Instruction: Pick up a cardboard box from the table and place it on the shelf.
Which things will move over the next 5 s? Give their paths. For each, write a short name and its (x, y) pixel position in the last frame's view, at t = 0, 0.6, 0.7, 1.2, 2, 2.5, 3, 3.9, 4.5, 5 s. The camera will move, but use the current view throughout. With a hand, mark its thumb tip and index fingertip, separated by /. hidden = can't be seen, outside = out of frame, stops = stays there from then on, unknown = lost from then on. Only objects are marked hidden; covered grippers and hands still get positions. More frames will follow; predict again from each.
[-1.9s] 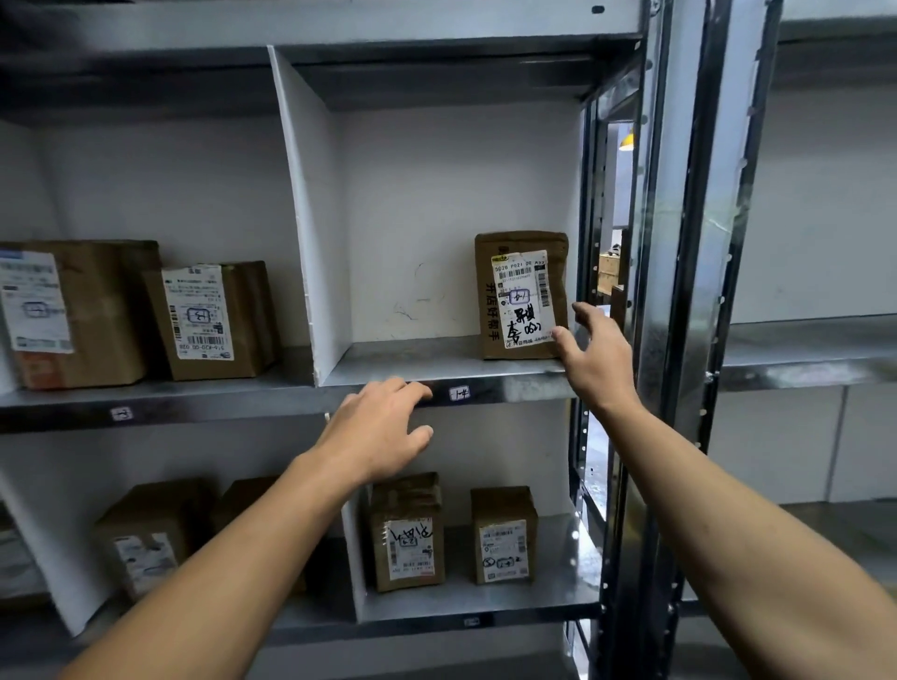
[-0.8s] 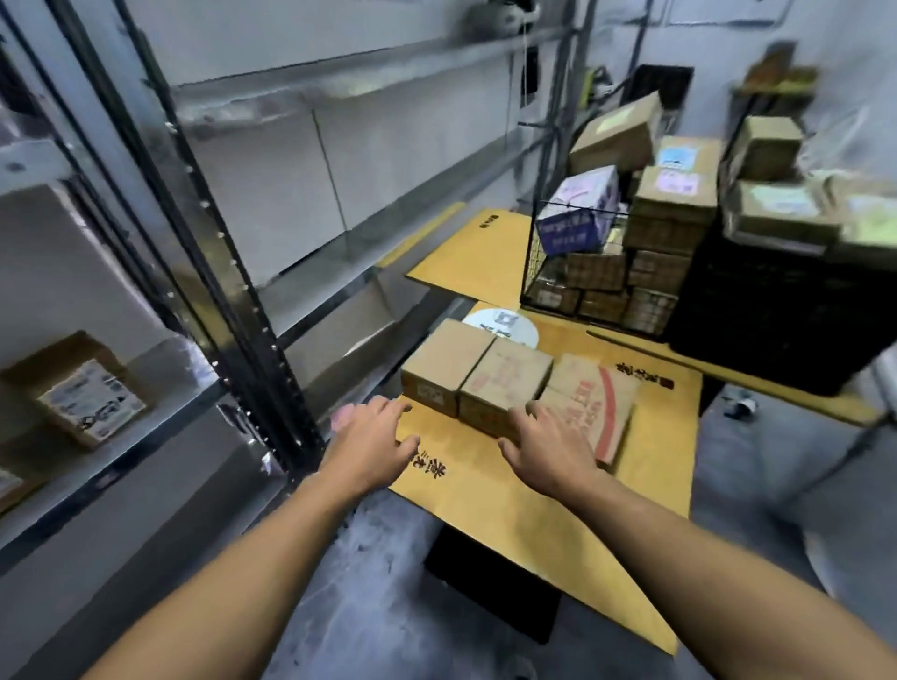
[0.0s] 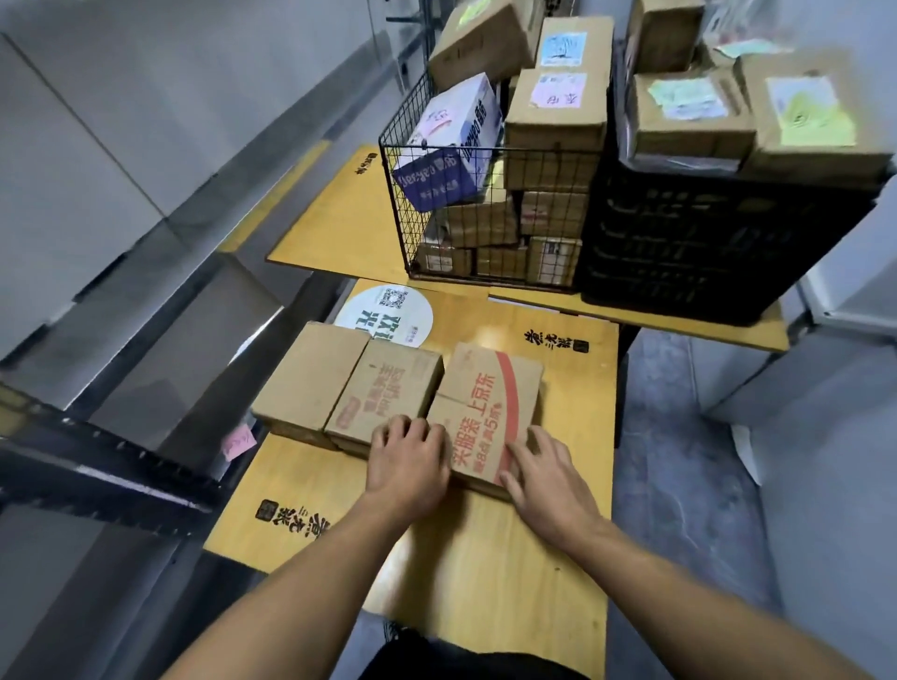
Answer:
cardboard box with red stripe: (486, 414) (506, 423) (506, 422) (490, 388) (497, 381) (369, 381) (57, 486) hidden hidden hidden
left hand: (449, 450)/(439, 434) (480, 466)/(475, 434) (477, 454)/(477, 424) (458, 424)/(437, 387) (482, 450)/(438, 388) (363, 457)/(321, 409) (93, 577)/(7, 546) unknown
right hand: (499, 469)/(507, 434) (534, 458)/(545, 442) (539, 456)/(549, 439) (529, 451)/(527, 420) (552, 426)/(556, 382) (439, 416)/(441, 377) (191, 503)/(171, 446) unknown

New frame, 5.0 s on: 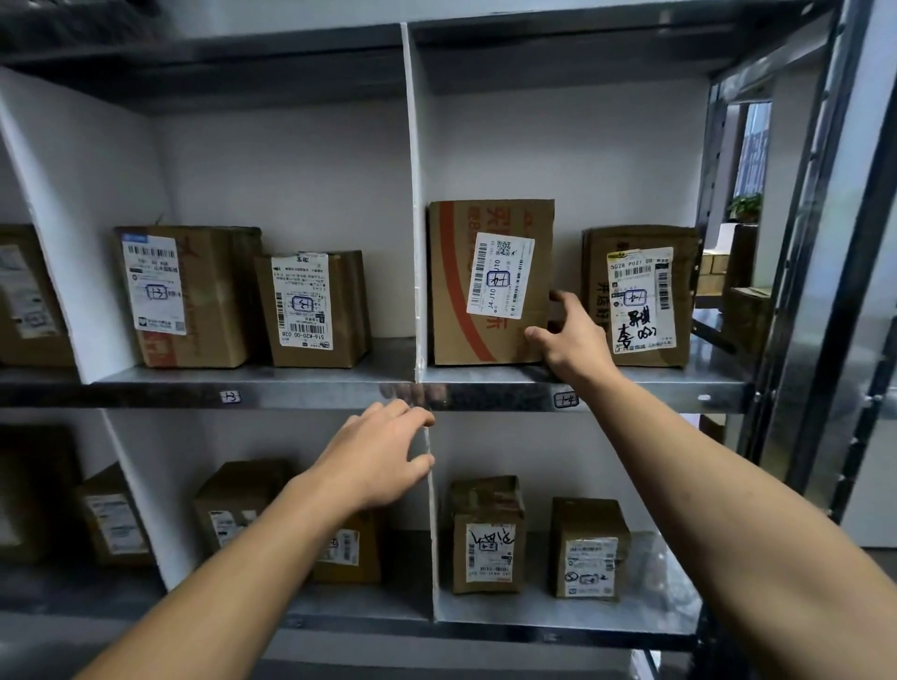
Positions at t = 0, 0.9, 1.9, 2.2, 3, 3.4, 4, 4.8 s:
left hand: (439, 450)/(439, 404) (502, 623)/(500, 575) outside outside outside outside outside outside
right hand: (530, 325)/(551, 290) (578, 637)/(595, 613) unknown

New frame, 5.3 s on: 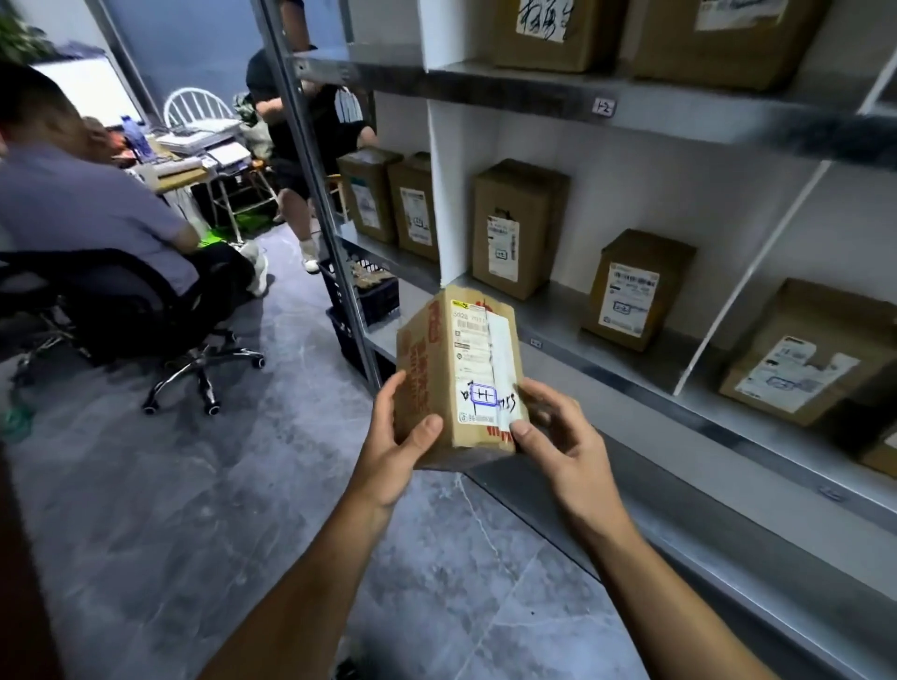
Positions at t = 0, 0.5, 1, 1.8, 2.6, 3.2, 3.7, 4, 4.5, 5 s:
small cardboard box with red lettering: (462, 379) (343, 270) (308, 198) outside outside outside outside hidden hidden hidden
left hand: (448, 419)/(411, 370) (329, 314)/(325, 273) (302, 240)/(297, 203) (290, 69)/(297, 49) (314, 60)/(324, 40) (315, 78)/(327, 56) (380, 179)/(400, 159) (464, 280)/(496, 263) outside outside
right hand: (515, 424)/(518, 383) (373, 314)/(400, 287) (317, 237)/(351, 203) outside (374, 30)/outside (378, 29)/outside (406, 193)/(432, 192) (492, 348)/(531, 346) outside unknown

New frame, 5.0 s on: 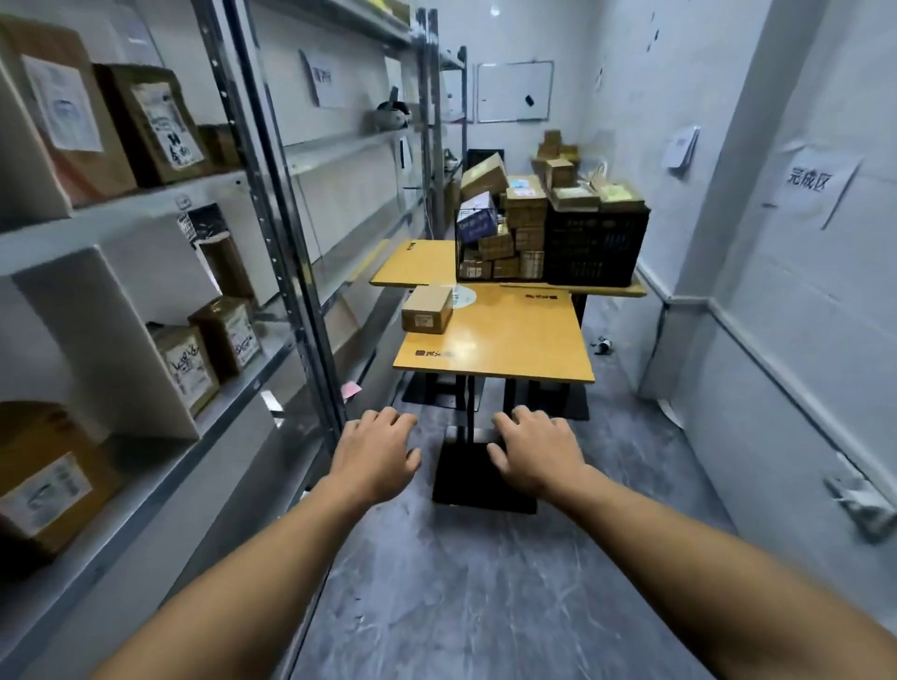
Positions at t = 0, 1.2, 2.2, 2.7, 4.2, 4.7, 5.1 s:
plain cardboard box with blue-topped label: (428, 308) (428, 308) (434, 294) (465, 272) (322, 347) (216, 478) outside
left hand: (420, 445)/(413, 419) (417, 293)/(411, 289) (423, 291)/(421, 284) (456, 268)/(454, 271) (345, 365)/(313, 354) (263, 504)/(208, 517) outside
right hand: (489, 443)/(500, 426) (447, 297)/(451, 295) (441, 291)/(447, 291) (478, 275)/(478, 266) (366, 343)/(351, 318) (285, 451)/(249, 427) (39, 631)/outside

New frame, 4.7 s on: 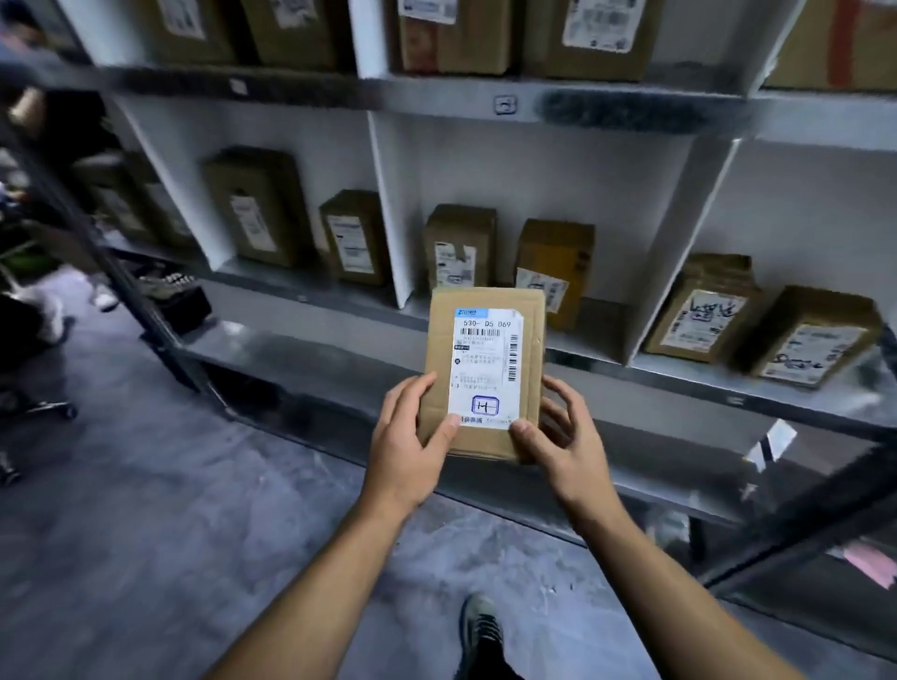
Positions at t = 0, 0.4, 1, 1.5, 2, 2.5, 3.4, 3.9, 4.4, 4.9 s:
plain cardboard box with blue-topped label: (484, 373) (338, 280) (134, 216) outside outside outside outside outside outside outside
left hand: (452, 418)/(434, 376) (281, 350)/(270, 319) (102, 314)/(89, 295) (2, 228)/outside outside outside outside outside outside outside
right hand: (509, 425)/(537, 381) (370, 317)/(387, 277) (178, 249)/(186, 211) (32, 157)/(51, 117) outside outside outside outside outside outside

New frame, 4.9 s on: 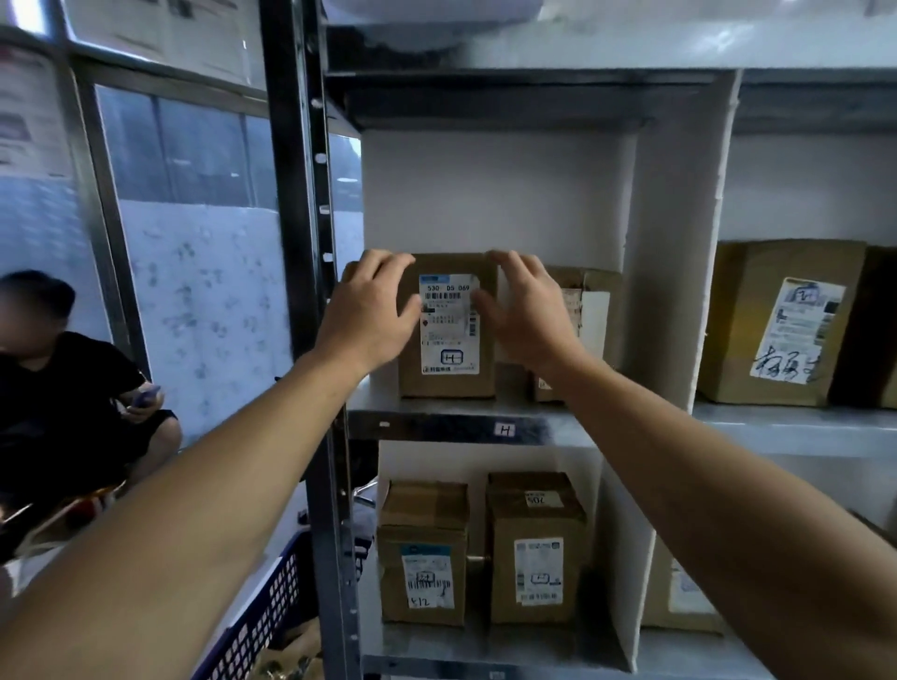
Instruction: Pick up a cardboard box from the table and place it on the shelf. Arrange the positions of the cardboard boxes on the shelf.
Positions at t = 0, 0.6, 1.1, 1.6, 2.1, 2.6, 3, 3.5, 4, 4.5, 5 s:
plain cardboard box with blue-topped label: (447, 325) (448, 321) (443, 321) (429, 321) stops
large cardboard box with yellow tape and handwritten label: (782, 322) (782, 322) (782, 322) (782, 322) (782, 322) (782, 322) (782, 322) (782, 322) (782, 322) (769, 321) (757, 322)
left hand: (419, 294)/(410, 256) (419, 280)/(403, 240) (418, 272)/(403, 231) (546, 289)/(536, 244) (572, 300)/(559, 256) (539, 305)/(526, 261) (565, 336)/(554, 297) (731, 385)/(722, 336) (803, 316)/(799, 271) (784, 274)/(773, 223) (771, 283)/(753, 234)
right hand: (475, 289)/(489, 246) (468, 274)/(481, 247) (473, 277)/(491, 239) (606, 287)/(621, 251) (611, 290)/(619, 259) (609, 286)/(623, 249) (650, 323)/(652, 294) (838, 393)/(848, 353) (887, 315)/outside (831, 274)/(846, 233) (815, 277)/(833, 234)

